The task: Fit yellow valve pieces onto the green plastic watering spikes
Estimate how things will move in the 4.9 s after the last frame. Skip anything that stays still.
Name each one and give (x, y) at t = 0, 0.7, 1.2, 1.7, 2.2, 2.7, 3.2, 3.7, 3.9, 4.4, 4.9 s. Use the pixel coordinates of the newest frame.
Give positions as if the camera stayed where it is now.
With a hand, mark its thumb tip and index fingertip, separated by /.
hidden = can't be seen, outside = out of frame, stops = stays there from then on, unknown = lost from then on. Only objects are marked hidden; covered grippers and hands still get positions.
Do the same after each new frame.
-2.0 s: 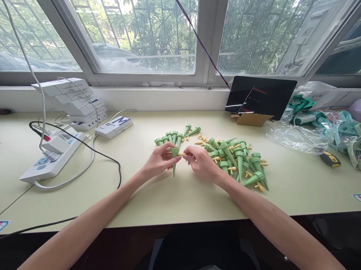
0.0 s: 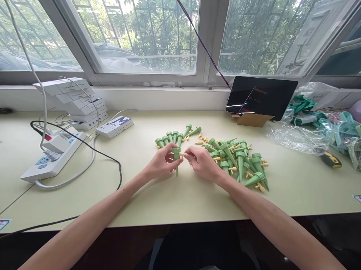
left hand: (184, 160)/(178, 153) (184, 162)/(178, 154) (183, 162)/(178, 154) (182, 162)/(178, 155) (182, 161)/(178, 154) (181, 155)/(179, 151) (182, 155)/(179, 147) (180, 151)/(179, 148) (180, 152)/(180, 149) stops
right hand: (185, 155)/(187, 161) (186, 154)/(189, 162) (186, 154)/(189, 164) (186, 153)/(189, 164) (186, 153)/(189, 163) (186, 151)/(190, 162) (187, 148)/(191, 159) (183, 155)/(183, 152) (182, 157)/(183, 153) (183, 157)/(182, 153) (182, 156)/(183, 145)

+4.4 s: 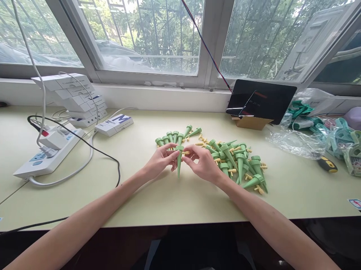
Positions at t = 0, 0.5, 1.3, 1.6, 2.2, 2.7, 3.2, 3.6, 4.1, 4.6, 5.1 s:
green watering spike: (179, 158) (182, 155) (181, 154) (184, 153) (210, 134) (239, 143) (234, 144) (235, 146) hidden hidden hidden
left hand: (181, 152)/(181, 149) (182, 154)/(181, 153) (183, 157)/(178, 156) (176, 150)/(177, 149) (176, 151)/(178, 153) (181, 156)/(181, 159) (182, 157)/(181, 160) (182, 158)/(181, 160) (182, 159)/(179, 165) (181, 166)/(172, 173) (181, 168)/(176, 175)
right hand: (183, 158)/(183, 154) (182, 156)/(184, 145) (179, 159)/(181, 150) (182, 159)/(182, 151) (207, 137)/(210, 132) (234, 144)/(237, 146) (230, 144)/(233, 145) (230, 144)/(233, 144) (206, 146)/(209, 151) (180, 144)/(180, 144) (182, 150)/(176, 145)

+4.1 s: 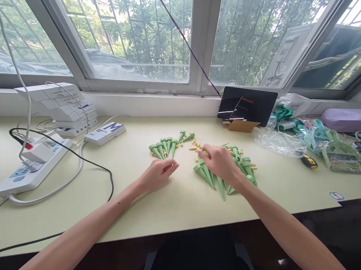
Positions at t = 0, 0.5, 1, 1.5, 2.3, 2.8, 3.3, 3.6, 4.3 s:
green watering spike: (174, 148) (174, 148) (174, 148) (174, 148) (164, 154) (167, 158) (166, 158) (168, 157) (165, 157)
left hand: (177, 165)/(175, 171) (176, 172)/(168, 180) (176, 175)/(172, 181) (176, 174)/(172, 180) (164, 148)/(165, 150) (168, 149)/(171, 151) (164, 146)/(171, 151) (168, 150)/(172, 152) (165, 146)/(170, 150)
right hand: (200, 152)/(203, 156) (174, 150)/(175, 150) (177, 157)/(171, 151) (178, 161)/(171, 156) (172, 171)/(166, 166) (167, 178)/(160, 174) (166, 177)/(161, 177) (167, 176)/(160, 174) (167, 174)/(161, 173)

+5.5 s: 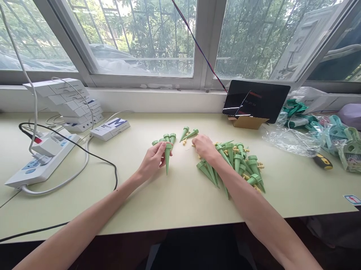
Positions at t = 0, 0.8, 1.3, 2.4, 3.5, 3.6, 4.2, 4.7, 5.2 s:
yellow valve piece: (193, 145) (190, 145) (189, 145) (170, 153) (179, 152) stops
left hand: (167, 143)/(173, 148) (168, 143)/(173, 148) (168, 143)/(173, 148) (165, 141)/(170, 147) (171, 148)/(175, 145) (172, 149)/(175, 145) (172, 150)/(177, 147) (172, 150)/(176, 147) (173, 152)/(176, 148)
right hand: (201, 146)/(196, 149) (196, 147)/(190, 149) (196, 146)/(190, 149) (172, 153)/(170, 159) (183, 148)/(179, 153) (183, 149)/(179, 153) (182, 149)/(179, 154) (180, 150)/(179, 156) (180, 150)/(180, 157)

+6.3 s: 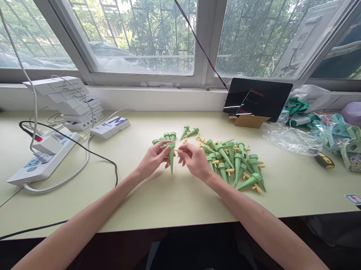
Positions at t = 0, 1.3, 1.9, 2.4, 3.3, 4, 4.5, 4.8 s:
left hand: (172, 147)/(175, 146) (174, 151)/(172, 152) (174, 153)/(173, 152) (175, 153)/(173, 152) (173, 153)/(175, 150) (173, 152)/(174, 149) (173, 153)/(174, 154) (173, 153)/(173, 154)
right hand: (179, 152)/(178, 154) (180, 151)/(179, 155) (179, 152)/(179, 156) (179, 152)/(179, 156) (178, 151)/(179, 154) (179, 149)/(180, 158) (180, 152)/(180, 160) (180, 151)/(185, 162)

